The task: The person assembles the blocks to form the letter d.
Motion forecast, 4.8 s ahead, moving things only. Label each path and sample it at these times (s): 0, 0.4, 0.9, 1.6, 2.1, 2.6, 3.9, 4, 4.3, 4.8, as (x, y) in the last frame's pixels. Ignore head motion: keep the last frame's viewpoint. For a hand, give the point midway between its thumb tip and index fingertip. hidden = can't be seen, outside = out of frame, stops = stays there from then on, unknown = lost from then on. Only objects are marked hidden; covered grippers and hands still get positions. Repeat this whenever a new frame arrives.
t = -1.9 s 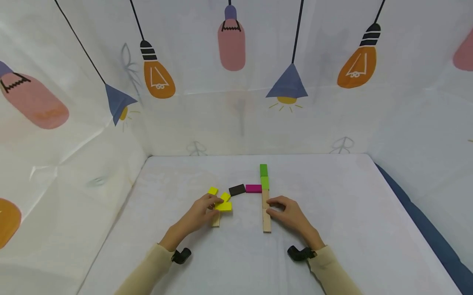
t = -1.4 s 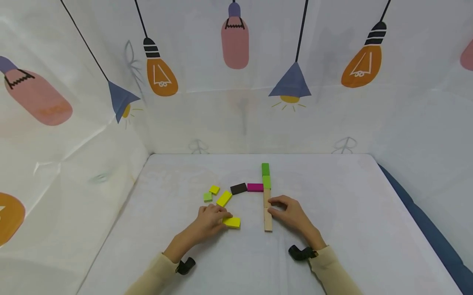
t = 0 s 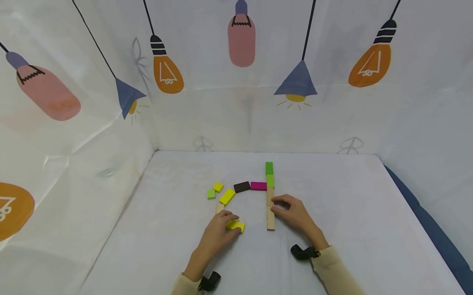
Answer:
left hand: (240, 229) (242, 233) (230, 229) (230, 232) (234, 229) (237, 232) (217, 211) (214, 208) (209, 197) (211, 195)

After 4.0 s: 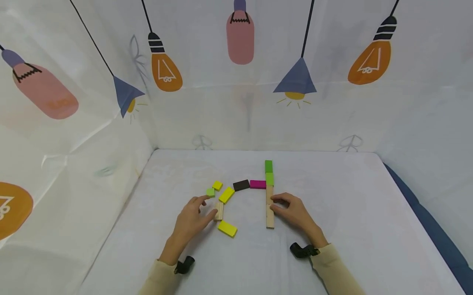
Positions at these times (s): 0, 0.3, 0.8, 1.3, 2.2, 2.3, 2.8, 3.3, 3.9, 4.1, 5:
light green square block: (211, 192) (211, 192) (211, 192) (211, 196) (230, 220) (233, 222) (242, 227) (243, 230) stops
left hand: (213, 207) (209, 196) (211, 194) (212, 200) (231, 225) (233, 227) (242, 232) (244, 235) (244, 236) (244, 236) (237, 236)

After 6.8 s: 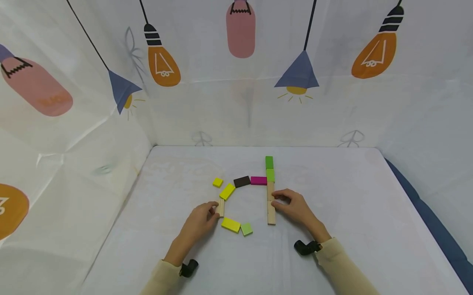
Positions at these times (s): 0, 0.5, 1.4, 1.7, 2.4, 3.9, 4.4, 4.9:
small yellow square block: (218, 182) (218, 182) (218, 182) (218, 182) (218, 182) (254, 216) (261, 224) (260, 224)
left hand: (218, 213) (220, 216) (214, 187) (215, 185) (217, 185) (255, 219) (262, 227) (250, 230)

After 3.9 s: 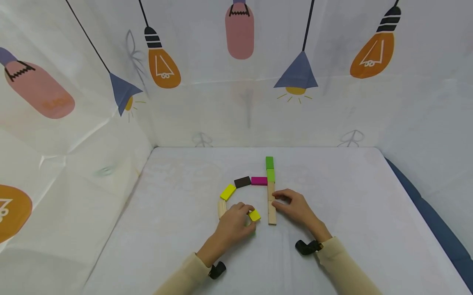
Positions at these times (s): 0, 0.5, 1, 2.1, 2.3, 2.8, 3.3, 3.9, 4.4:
yellow rectangular block: (231, 225) (231, 225) hidden (238, 228) (239, 228) (236, 226) stops
small yellow square block: (254, 216) (262, 224) stops
left hand: (255, 219) (263, 227) (251, 230) (248, 234) (248, 233) (230, 218) (225, 219) (227, 222) (229, 223)

